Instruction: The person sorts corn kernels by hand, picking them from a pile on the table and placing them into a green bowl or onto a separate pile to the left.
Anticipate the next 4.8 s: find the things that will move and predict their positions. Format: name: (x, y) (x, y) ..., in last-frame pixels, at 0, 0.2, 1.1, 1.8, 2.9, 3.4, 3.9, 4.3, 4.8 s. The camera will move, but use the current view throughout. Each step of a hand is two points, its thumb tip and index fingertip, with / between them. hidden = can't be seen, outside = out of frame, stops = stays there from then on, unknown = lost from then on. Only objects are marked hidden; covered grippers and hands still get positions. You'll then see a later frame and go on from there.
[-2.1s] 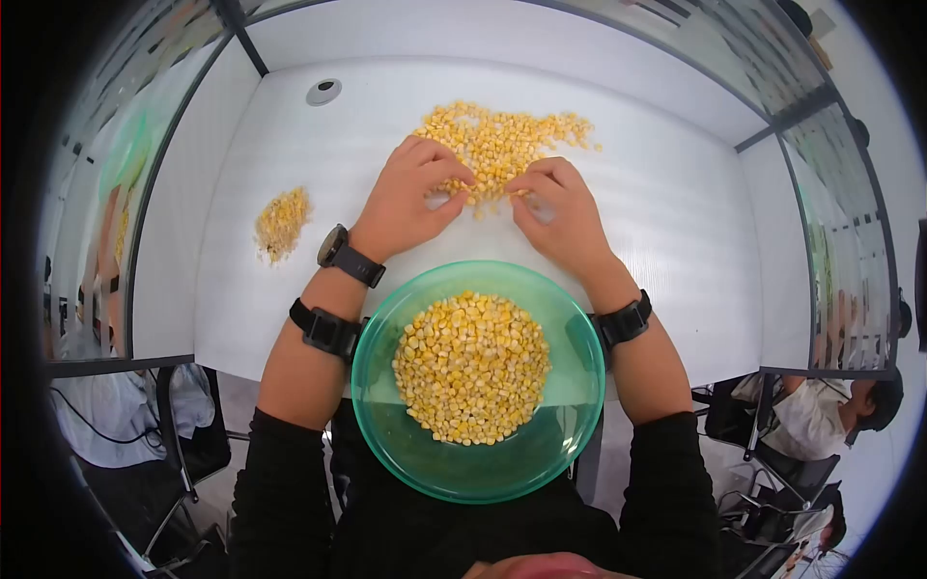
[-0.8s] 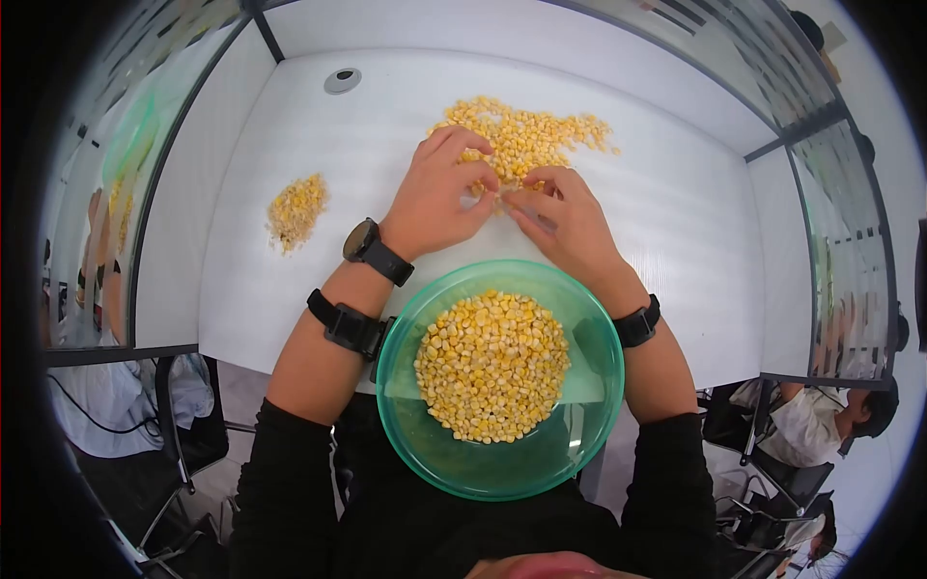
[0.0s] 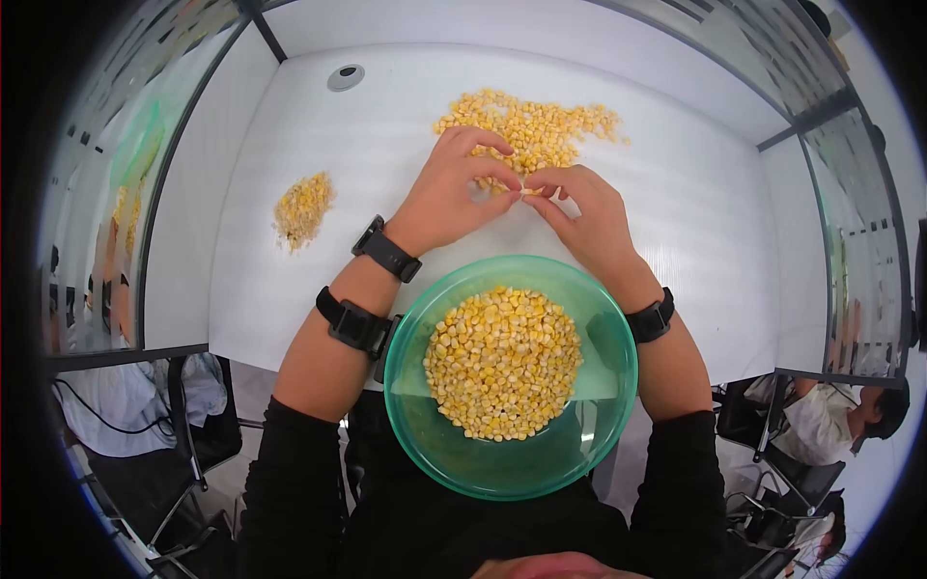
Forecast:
yellow corn kernel: (526, 193) (526, 195) (579, 194) (583, 180) (536, 202) (521, 203) (519, 207) (518, 211) (573, 268)
left hand: (508, 196)/(509, 188) (508, 198)/(510, 189) (394, 136)/(383, 141) (301, 188)/(289, 187) (490, 193)/(480, 194) (509, 210)/(513, 198) (506, 213)/(510, 201) (504, 217)/(502, 208) (497, 187)/(489, 182)
right hand: (529, 201)/(531, 184) (529, 202)/(531, 183) (582, 204)/(585, 189) (600, 173)/(584, 183) (543, 215)/(546, 206) (527, 209)/(539, 196) (524, 212)/(534, 197) (522, 219)/(534, 205) (574, 267)/(569, 257)

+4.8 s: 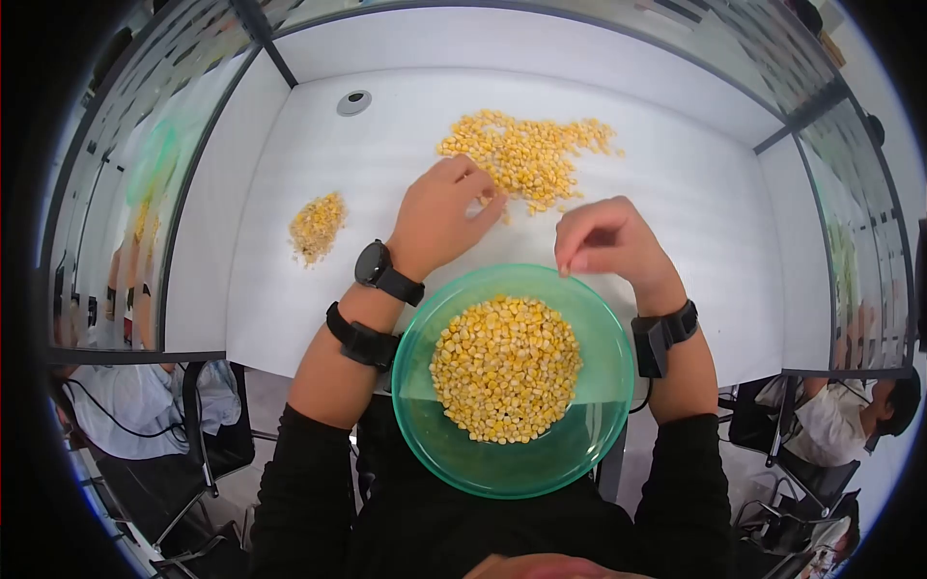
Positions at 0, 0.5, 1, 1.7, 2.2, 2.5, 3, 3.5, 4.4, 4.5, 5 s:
yellow corn kernel: hidden hidden (516, 218) (515, 223) (515, 218) (516, 218) (513, 220) (514, 218) (533, 204) (532, 203) (519, 207)
left hand: (496, 202)/(489, 197) (499, 221)/(509, 211) (508, 223)/(510, 214) (504, 231)/(508, 222) (508, 227)/(508, 216) (505, 223)/(511, 215) (505, 224)/(508, 215) (508, 219)/(509, 213) (501, 213)/(511, 200) (501, 212)/(510, 201) (510, 212)/(515, 200)
right hand: (566, 271)/(561, 262) (544, 203)/(542, 207) (521, 234)/(522, 210) (521, 228)/(520, 216) (524, 223)/(520, 212) (525, 222)/(523, 211) (521, 228)/(521, 214) (522, 222)/(523, 211) (538, 208)/(538, 200) (537, 210)/(538, 201) (522, 213)/(525, 200)

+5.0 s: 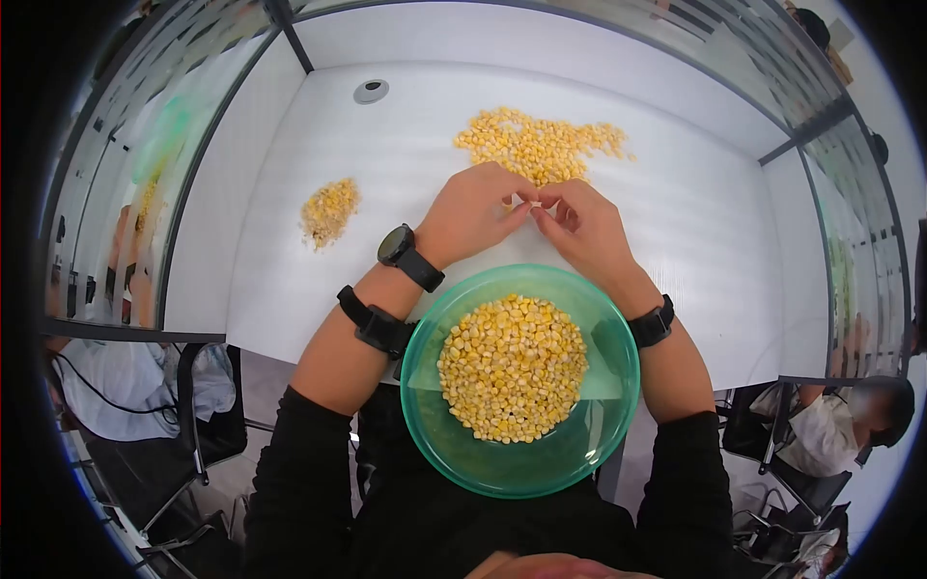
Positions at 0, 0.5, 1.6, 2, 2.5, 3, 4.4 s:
yellow corn kernel: (535, 204) (534, 201) (562, 240) (568, 304) hidden hidden hidden
left hand: (525, 209)/(532, 198) (527, 209)/(527, 199) (474, 192)/(466, 190) (334, 194)/(325, 200) (327, 193)/(312, 196) (345, 164)/(339, 162) (526, 229)/(532, 211)
right hand: (537, 211)/(541, 198) (541, 208)/(544, 196) (562, 248)/(563, 240) (571, 311)/(570, 299) (574, 183)/(571, 203) (583, 186)/(585, 182) (542, 228)/(548, 221)

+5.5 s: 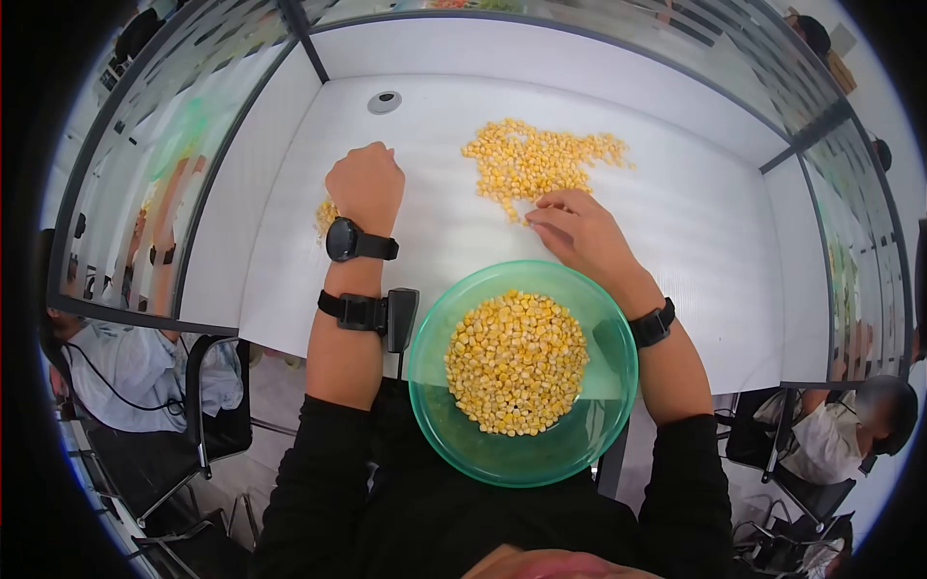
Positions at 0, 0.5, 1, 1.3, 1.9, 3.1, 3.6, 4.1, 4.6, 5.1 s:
left hand: (388, 155)/(379, 168) (518, 225)/(527, 201) (530, 158)/(524, 132) (529, 103)/(531, 81) (523, 95)/(534, 77) (486, 82)/(517, 76) (483, 102)/(528, 94) (387, 162)/(425, 147) (330, 129)/(327, 119) (337, 159)/(333, 140)
right hand: (542, 233)/(534, 222) (540, 230)/(529, 214) (556, 209)/(551, 199) (566, 206)/(563, 198) (561, 212)/(559, 207) (557, 221)/(553, 213) stops

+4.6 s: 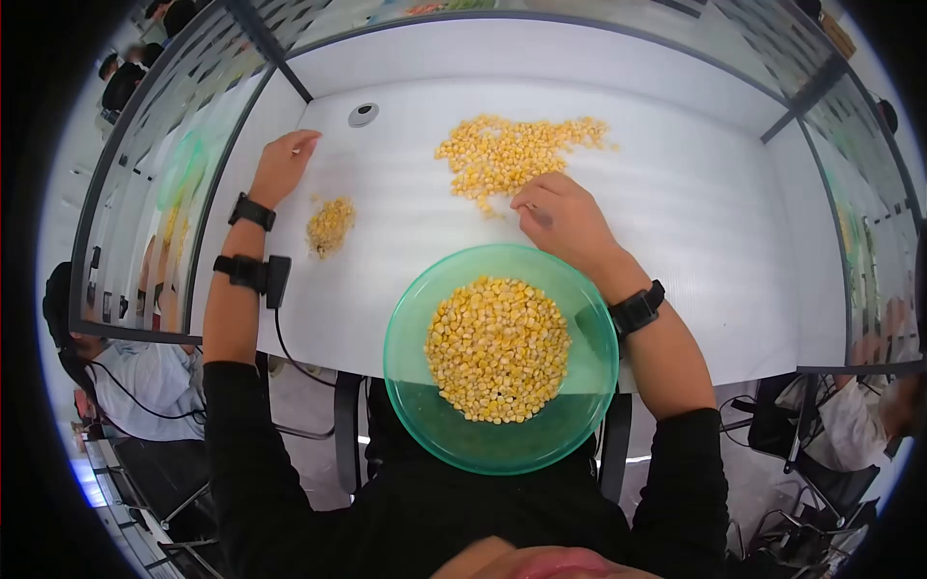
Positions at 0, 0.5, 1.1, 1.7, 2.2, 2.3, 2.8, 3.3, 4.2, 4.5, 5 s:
left hand: (315, 145)/(313, 137) (327, 172)/(323, 155) (278, 164)/(282, 152) (281, 174)/(287, 162) (294, 206)/(298, 196) (298, 202)/(298, 194) (329, 208)/(327, 203) (485, 172)/(482, 169) (486, 178)/(490, 174) (486, 192)/(492, 186) (472, 250)/(503, 230)
right hand: (526, 211)/(522, 206) (525, 210)/(521, 206) (527, 214)/(523, 209) (525, 212)/(521, 208) (524, 214)/(519, 210) (526, 213)/(520, 209) (524, 214)/(520, 209) (526, 203)/(517, 195) (518, 232)/(503, 222) (522, 216)/(510, 207) (538, 190)/(534, 186)

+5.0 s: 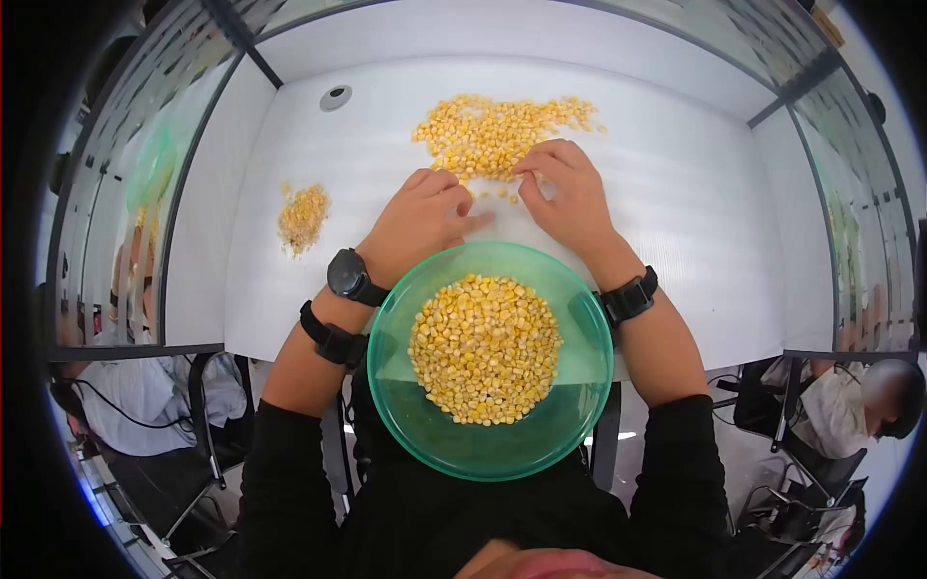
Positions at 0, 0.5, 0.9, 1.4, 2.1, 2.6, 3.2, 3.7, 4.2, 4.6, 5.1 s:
left hand: (455, 243)/(489, 221) (310, 217)/(311, 214) (346, 173)/(355, 150) (439, 173)/(442, 167) (454, 172)/(465, 164) (444, 168)/(462, 152) (488, 184)/(500, 172) (483, 183)/(491, 173) (489, 191)/(492, 175) (489, 196)/(492, 179) (489, 200)/(493, 189)
right hand: (527, 177)/(522, 172) (537, 167)/(533, 164) (534, 165)/(530, 150) (519, 179)/(509, 164) (522, 176)/(510, 167) (522, 177)/(508, 171) (495, 196)/(499, 177) (503, 186)/(504, 173) (501, 193)/(501, 184) (497, 198)/(500, 188) (497, 204)/(502, 196)

